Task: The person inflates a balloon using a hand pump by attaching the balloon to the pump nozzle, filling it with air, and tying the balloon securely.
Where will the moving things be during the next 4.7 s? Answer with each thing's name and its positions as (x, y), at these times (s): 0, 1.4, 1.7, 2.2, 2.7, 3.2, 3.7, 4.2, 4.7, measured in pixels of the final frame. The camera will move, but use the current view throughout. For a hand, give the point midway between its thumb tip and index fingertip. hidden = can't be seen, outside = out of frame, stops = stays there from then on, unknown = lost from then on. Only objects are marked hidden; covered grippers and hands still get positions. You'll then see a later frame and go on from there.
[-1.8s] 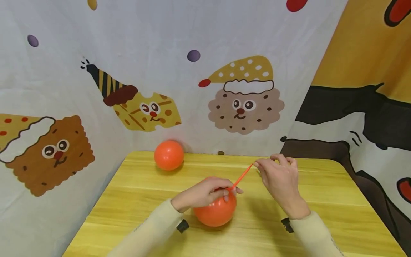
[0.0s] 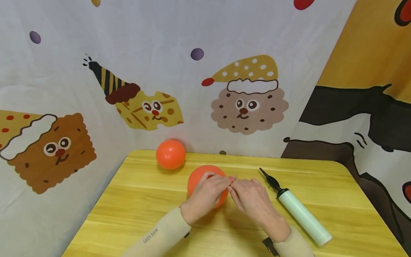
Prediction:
large orange balloon: (207, 186) (210, 188) (212, 191) (214, 192) (215, 192) (215, 192) (215, 223) (216, 226) (220, 226)
left hand: (231, 185) (231, 197) (230, 204) (227, 206) (225, 204) (223, 201) (224, 205) (226, 207) (227, 207)
right hand: (232, 191) (235, 189) (228, 195) (228, 198) (227, 195) (224, 195) (228, 201) stops

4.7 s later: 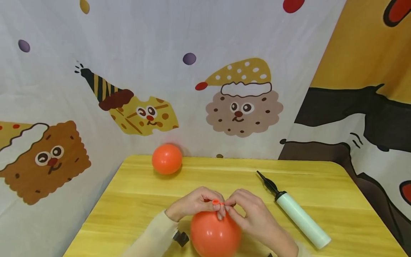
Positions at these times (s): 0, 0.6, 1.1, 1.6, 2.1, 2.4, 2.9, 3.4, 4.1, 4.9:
large orange balloon: (216, 233) (222, 234) (220, 235) (221, 234) (224, 232) (225, 233) (234, 221) (235, 221) (223, 225) (221, 231)
left hand: (223, 212) (228, 214) (229, 216) (232, 207) (232, 200) (233, 199) (236, 190) (230, 185) (232, 189) (225, 207)
right hand: (224, 208) (232, 208) (235, 213) (235, 210) (233, 206) (234, 206) (239, 194) (239, 191) (237, 190) (232, 195)

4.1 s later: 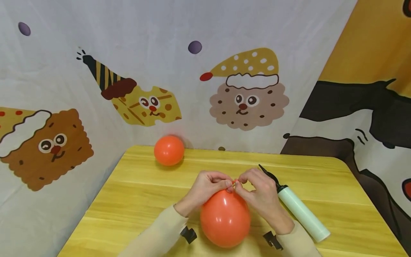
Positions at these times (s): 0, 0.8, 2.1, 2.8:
large orange balloon: (225, 218) (224, 223) (225, 210) (226, 198)
left hand: (234, 183) (227, 200) (228, 181) (215, 169)
right hand: (241, 184) (235, 188) (229, 186) (234, 190)

